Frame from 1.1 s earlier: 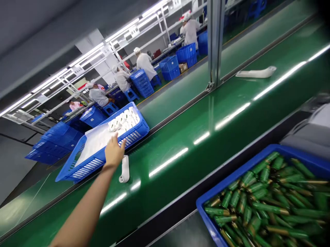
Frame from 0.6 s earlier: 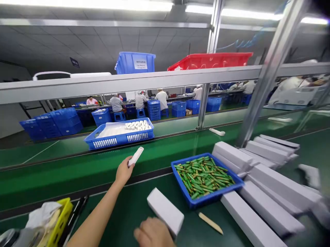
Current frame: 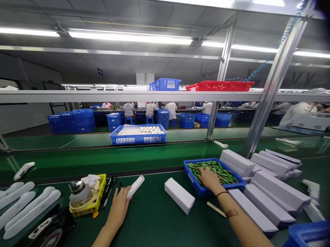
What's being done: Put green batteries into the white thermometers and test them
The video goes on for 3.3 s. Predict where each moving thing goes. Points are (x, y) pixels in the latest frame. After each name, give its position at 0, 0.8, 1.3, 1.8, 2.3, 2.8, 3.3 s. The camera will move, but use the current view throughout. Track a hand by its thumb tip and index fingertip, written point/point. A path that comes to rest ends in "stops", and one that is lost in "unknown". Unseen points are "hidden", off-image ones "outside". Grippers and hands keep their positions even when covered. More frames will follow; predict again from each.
white thermometer: (135, 187) (145, 156) (143, 153) (146, 157) (147, 156) (153, 148) (150, 149)
green battery: hidden (167, 150) (149, 166) (152, 163) (153, 163) hidden hidden
green battery: hidden hidden (156, 163) (164, 157) (157, 160) hidden hidden
left hand: (129, 196)/(132, 188) (138, 140)/(140, 138) (136, 140)/(140, 138) (136, 143)/(140, 141) (140, 143)/(141, 142) (145, 140)/(151, 137) (147, 148)/(152, 145)
right hand: (199, 174)/(200, 172) (168, 151)/(164, 146) (145, 169)/(147, 166) (158, 156)/(158, 160) (155, 160)/(154, 162) (158, 155)/(156, 153) (155, 154)/(152, 158)

